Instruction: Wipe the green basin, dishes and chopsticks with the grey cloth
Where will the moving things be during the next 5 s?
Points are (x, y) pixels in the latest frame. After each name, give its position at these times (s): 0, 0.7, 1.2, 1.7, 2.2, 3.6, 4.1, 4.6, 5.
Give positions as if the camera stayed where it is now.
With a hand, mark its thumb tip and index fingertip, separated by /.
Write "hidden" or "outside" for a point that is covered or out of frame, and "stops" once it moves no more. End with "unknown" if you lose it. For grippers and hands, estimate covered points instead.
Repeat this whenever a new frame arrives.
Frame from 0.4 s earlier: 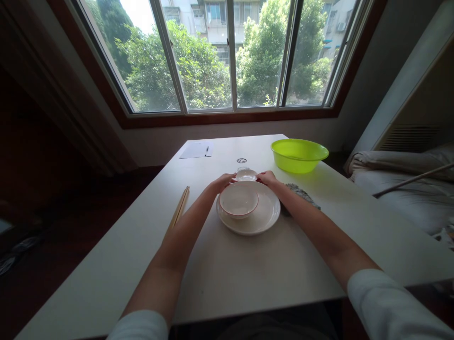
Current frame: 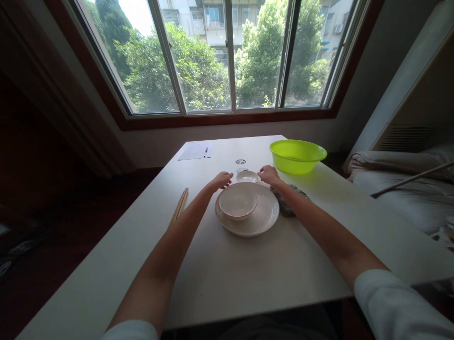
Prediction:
white bowl: (238, 202) (240, 201) (239, 179) (231, 175) (219, 174) (223, 181) stops
large white plate: (248, 210) (248, 210) (248, 210) (248, 210) (248, 210) (247, 212) (246, 212) (244, 214) (249, 224)
left hand: (236, 175)/(233, 180) (226, 204)/(229, 198) (227, 188)/(230, 168) (219, 179)/(225, 180) (211, 176)/(212, 175) (226, 218)/(223, 210) (216, 219)/(215, 201) (213, 211)/(211, 199) (216, 219)/(219, 212)
right hand: (257, 176)/(257, 176) (251, 201)/(250, 202) (251, 178)/(248, 177) (246, 174)/(242, 174) (229, 173)/(228, 173) (271, 206)/(269, 200) (277, 210)/(276, 202) (276, 206)/(278, 205) (278, 215)/(281, 213)

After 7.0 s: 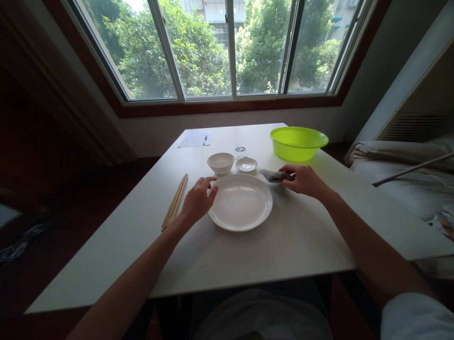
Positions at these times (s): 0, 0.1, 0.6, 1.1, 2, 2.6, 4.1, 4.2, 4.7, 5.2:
grey cloth: (278, 177) (270, 179) (261, 181) (267, 187) (273, 179) (266, 184) (271, 209) (261, 217) (263, 219) (252, 226)
left hand: (216, 187)/(216, 181) (230, 187)/(230, 177) (257, 166)/(255, 166) (264, 171)/(260, 175) (225, 174)/(226, 179) (212, 188)/(211, 189) stops
right hand: (283, 181)/(279, 175) (278, 179)/(273, 174) (280, 167)/(268, 165) (268, 173)/(272, 166) (273, 179)/(268, 169) (274, 192)/(260, 176) (284, 215)/(262, 215) (279, 225)/(252, 223) (277, 222)/(255, 225) (269, 233)/(244, 233)

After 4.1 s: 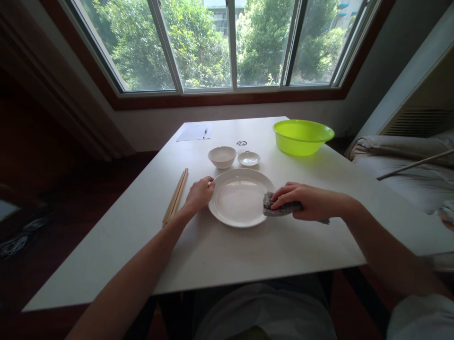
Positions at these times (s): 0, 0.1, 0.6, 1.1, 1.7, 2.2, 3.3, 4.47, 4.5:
grey cloth: (282, 206) (273, 215) (274, 217) (263, 225) (280, 191) (282, 195) (273, 180) (240, 167) (240, 167)
right hand: (294, 211)/(270, 212) (288, 222)/(260, 220) (286, 219)/(263, 223) (278, 231)/(251, 231) (285, 191)/(272, 195) (287, 197)/(270, 197) (278, 184)/(265, 178) (247, 168)/(236, 172) (246, 168)/(235, 172)

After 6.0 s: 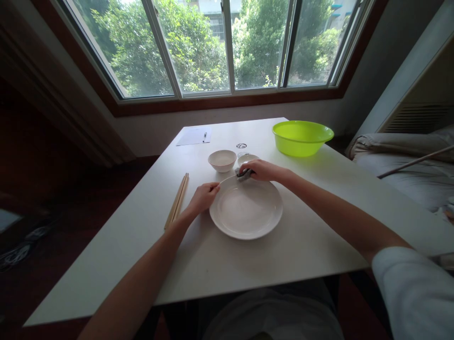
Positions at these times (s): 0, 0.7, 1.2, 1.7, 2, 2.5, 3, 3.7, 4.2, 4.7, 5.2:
grey cloth: (245, 175) (231, 179) (226, 179) (228, 179) (220, 188) (219, 207) (222, 211) (227, 221) (265, 237) (294, 199) (265, 214)
left hand: (221, 186)/(224, 187) (222, 186)/(220, 194) (222, 211)/(220, 207) (220, 210)/(221, 208) (221, 207)/(220, 208) (206, 198)/(207, 195) (217, 199)/(218, 195) (218, 199)/(217, 195) (217, 200)/(219, 195) (216, 202)/(223, 195) (218, 198)/(219, 197)
right hand: (253, 174)/(239, 175) (236, 177)/(225, 182) (230, 179)/(216, 179) (230, 177)/(220, 179) (217, 191)/(206, 190) (215, 209)/(202, 213) (217, 216)/(206, 220) (223, 222)/(210, 232) (273, 234)/(259, 255) (298, 199)/(293, 213) (279, 209)/(255, 209)

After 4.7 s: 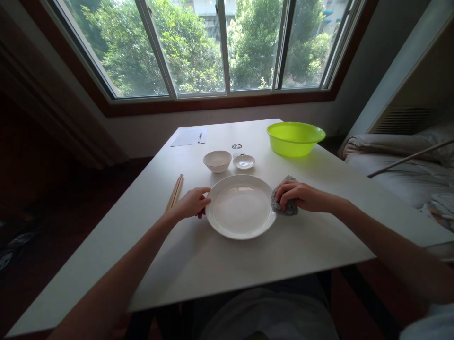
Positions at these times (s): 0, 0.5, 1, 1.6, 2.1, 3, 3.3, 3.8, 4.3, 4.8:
grey cloth: (284, 198) (257, 213) (251, 227) (232, 230) (263, 219) (238, 232) (272, 206) (244, 234) (271, 209) (270, 201)
right hand: (289, 198)/(284, 212) (270, 208)/(247, 209) (261, 221)/(253, 234) (245, 231)/(232, 234) (271, 216)/(260, 227) (249, 232)/(240, 238) (276, 206)/(268, 215) (256, 232)/(239, 233) (273, 207)/(269, 214) (274, 200)/(270, 204)

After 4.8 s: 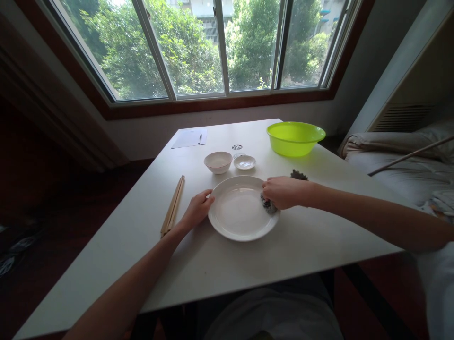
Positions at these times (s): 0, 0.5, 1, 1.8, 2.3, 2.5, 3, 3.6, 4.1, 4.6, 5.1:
grey cloth: (272, 201) (274, 210) (259, 182) (234, 184) (254, 184) (247, 184) (228, 191) (219, 200) (219, 208) (224, 223) hidden
right hand: (276, 200)/(273, 204) (277, 206)/(272, 211) (255, 182)/(254, 185) (236, 185)/(234, 189) (257, 183)/(252, 189) (249, 182)/(248, 186) (230, 189)/(227, 192) (224, 197)/(213, 201) (225, 204)/(213, 209) (231, 217)/(220, 226) unknown

